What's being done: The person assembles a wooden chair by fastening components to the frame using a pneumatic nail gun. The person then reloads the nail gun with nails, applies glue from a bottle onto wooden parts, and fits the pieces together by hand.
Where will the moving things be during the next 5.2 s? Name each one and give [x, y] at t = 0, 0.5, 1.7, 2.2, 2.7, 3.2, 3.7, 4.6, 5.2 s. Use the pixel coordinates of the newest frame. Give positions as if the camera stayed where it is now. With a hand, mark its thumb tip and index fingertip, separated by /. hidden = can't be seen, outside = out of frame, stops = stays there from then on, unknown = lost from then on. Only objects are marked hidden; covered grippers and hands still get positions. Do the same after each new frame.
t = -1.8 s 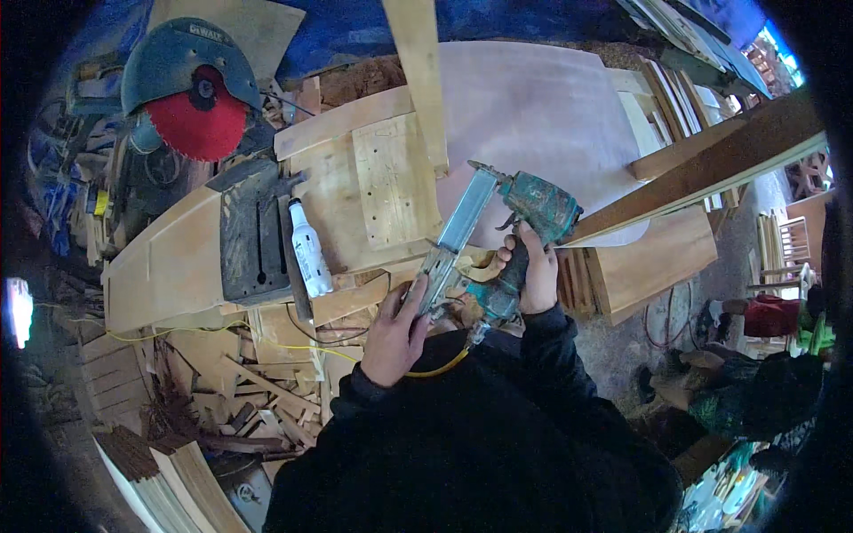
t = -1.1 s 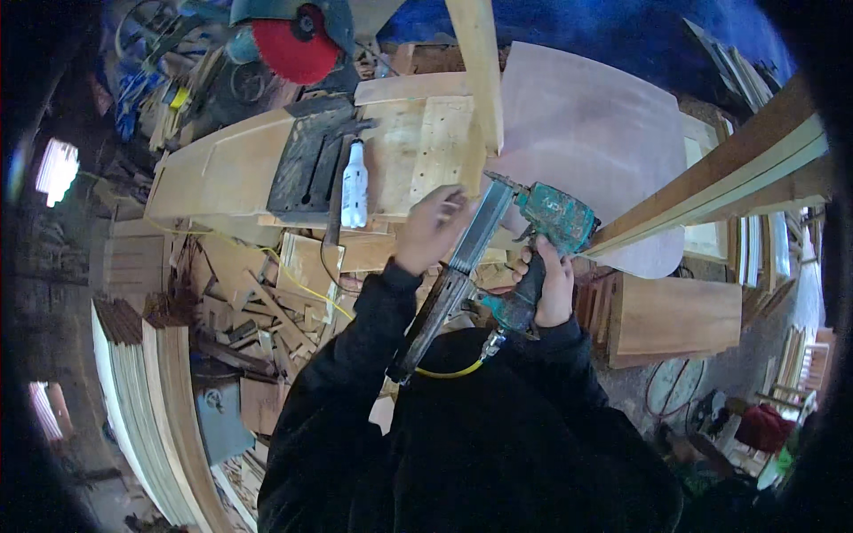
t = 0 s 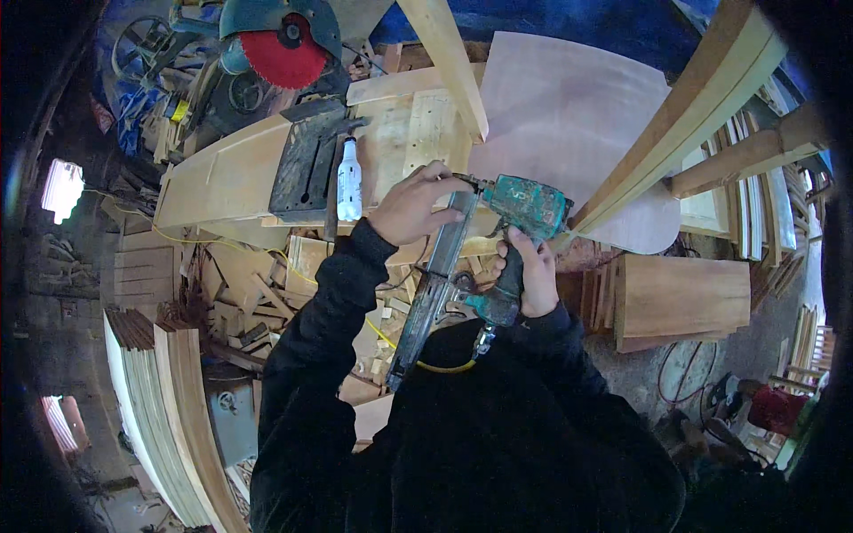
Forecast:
teal pneumatic nail gun: [496, 233] [491, 232] [516, 216] [512, 213] [515, 221] [510, 224] [510, 221] [513, 220] [499, 228]
silver strip of nails: [456, 223] [448, 189] hidden [377, 158] stops
left hand: [457, 215]/[466, 189] [446, 158]/[445, 155] [390, 149]/[391, 139] [419, 156]/[422, 145] [478, 202]/[491, 178] [480, 190]/[484, 184] [483, 189]/[487, 180] [340, 306]/[375, 283] [364, 275]/[363, 244]
right hand: [516, 229]/[511, 234] [506, 228]/[503, 231] [535, 217]/[532, 221] [529, 213]/[527, 216] [529, 216]/[526, 219] [526, 219]/[523, 222] [526, 217]/[522, 220] [534, 214]/[531, 218] [515, 230]/[512, 233]

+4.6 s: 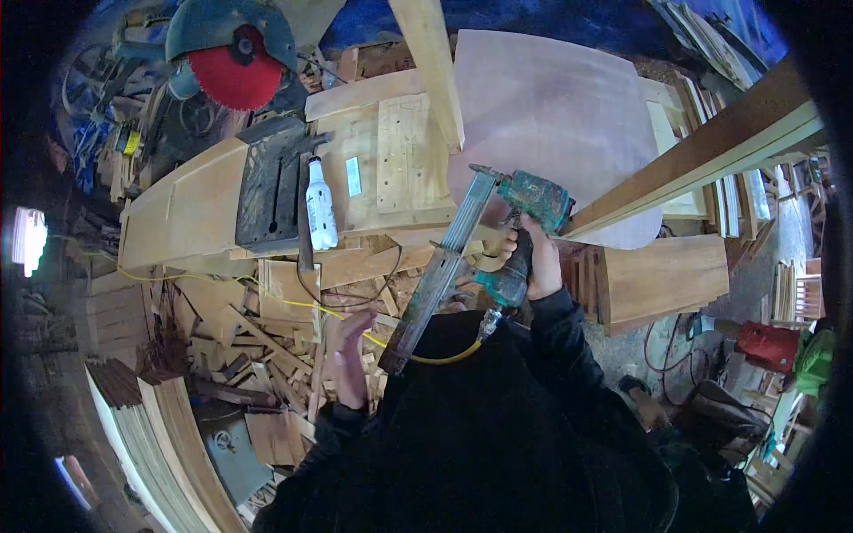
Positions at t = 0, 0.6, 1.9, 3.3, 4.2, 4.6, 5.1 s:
teal pneumatic nail gun: [507, 227] [501, 239] [396, 165] [374, 173] stops
long curved wooden slat: hidden hidden hidden [710, 149] [751, 179] [667, 222] [400, 400]
left hand: [343, 343]/[373, 311] [369, 310]/[361, 275] [355, 352]/[346, 342] [489, 203]/[495, 203] [645, 255]/[642, 241] [709, 270]/[695, 228] [421, 373]/[402, 376]
right hand: [526, 218]/[523, 222] [518, 240]/[514, 243] [397, 144]/[397, 157] [710, 222]/[713, 221] [712, 264]/[711, 250] [629, 283]/[625, 266] [425, 242]/[414, 230]

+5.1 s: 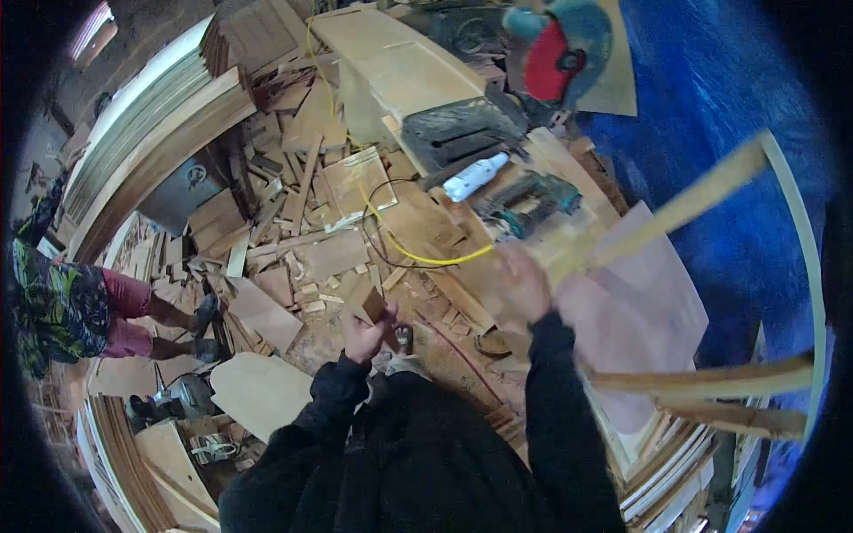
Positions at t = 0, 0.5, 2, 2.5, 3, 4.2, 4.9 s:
white glue bottle: [475, 177] [505, 136] [562, 195] [575, 188] [578, 254] [531, 221] [526, 213]
long curved wooden slat: [369, 304] [374, 261] [446, 271] [435, 269] [354, 248] [393, 270] [395, 266]
left hand: [397, 313]/[387, 298] [384, 269]/[377, 261] [441, 271]/[426, 262] [427, 269]/[415, 258] [298, 227]/[302, 232] [347, 255]/[350, 260] [343, 258]/[351, 261]
right hand: [500, 267]/[502, 255] [499, 155]/[504, 134] [593, 182]/[589, 164] [574, 192]/[604, 167] [599, 260]/[598, 241] [548, 221]/[551, 195] [495, 218]/[530, 188]

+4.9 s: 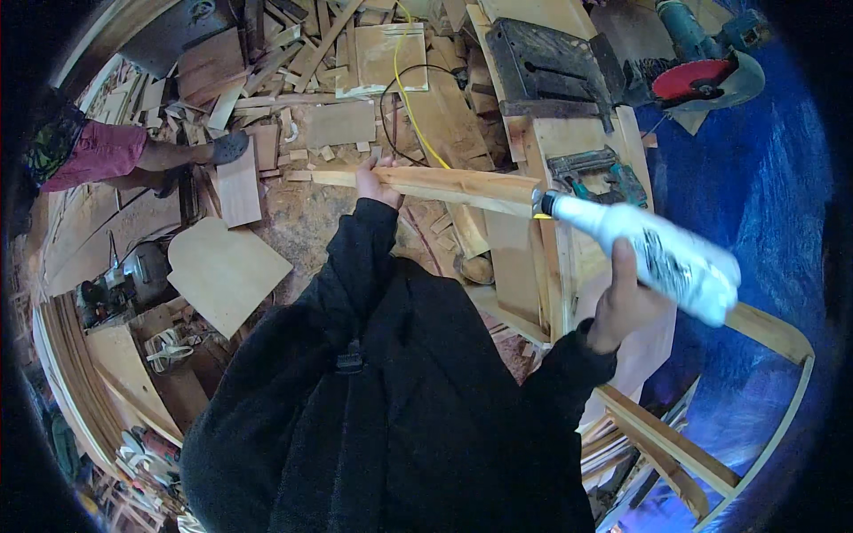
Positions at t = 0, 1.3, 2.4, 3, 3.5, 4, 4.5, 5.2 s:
white glue bottle: [650, 253] [644, 193] [593, 137] stops
long curved wooden slat: [433, 185] [428, 159] [499, 89] [731, 317] [624, 270] [534, 200] [591, 181] [573, 244]
small wooden block: hidden hidden hidden hidden [596, 430] [593, 462] [592, 432] [584, 433]
left hand: [370, 154]/[378, 160] [362, 125]/[365, 130] [485, 109]/[514, 120] [689, 342]/[693, 331] [613, 292]/[624, 259] [542, 194]/[555, 174] [584, 188]/[603, 180] [586, 258]/[583, 214]
right hand: [620, 236]/[659, 225] [645, 192]/[657, 168] [520, 285]/[530, 276] [562, 426]/[566, 420] [592, 426]/[592, 428] [586, 448]/[592, 448] [566, 439]/[577, 428] [583, 420]/[579, 424]

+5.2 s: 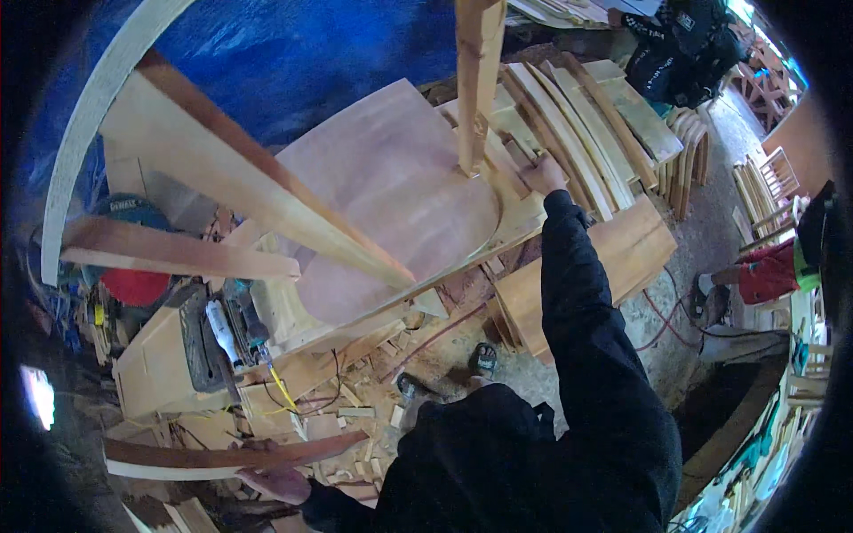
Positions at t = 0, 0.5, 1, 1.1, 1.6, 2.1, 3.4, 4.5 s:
long curved wooden slat: [240, 458] [214, 441] [207, 379] [204, 381] [191, 398] [183, 413] [179, 399] [202, 300]
small wooden spacer block: [517, 155] [468, 310] [261, 268] [242, 254] [370, 293] [385, 291] [384, 309] [389, 313]
left hand: [233, 471]/[228, 443] [235, 454]/[228, 421] [239, 406]/[237, 375] [234, 407]/[232, 375] [220, 422]/[227, 385] [210, 431]/[214, 388] [188, 418]/[189, 371] [237, 340]/[245, 305]
right hand: [523, 167]/[533, 167] [485, 322]/[482, 301] [269, 279]/[266, 233] [243, 274]/[247, 228] [380, 288]/[371, 282] [397, 282]/[393, 278] [410, 290]/[416, 265] [380, 330]/[369, 310]

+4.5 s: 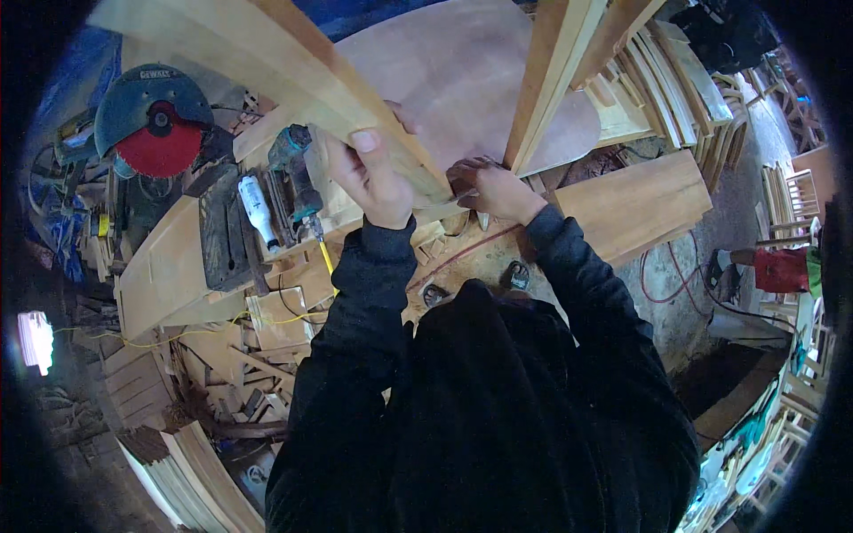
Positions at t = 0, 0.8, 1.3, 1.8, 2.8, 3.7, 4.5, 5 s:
long curved wooden slat: [313, 80] [359, 82] [410, 117] [402, 122] [394, 124] [374, 88] stops
left hand: [361, 131]/[367, 104] [398, 130]/[392, 103] [427, 151]/[405, 108] [411, 138]/[386, 89] [415, 147]/[393, 108] [441, 211]/[425, 191] [447, 208]/[428, 193] [462, 205]/[440, 187]
right hand: [464, 201]/[454, 179] [471, 194]/[462, 170] [489, 165]/[481, 160] [496, 168]/[491, 164] [490, 178]/[489, 174] [431, 183]/[419, 143] stops

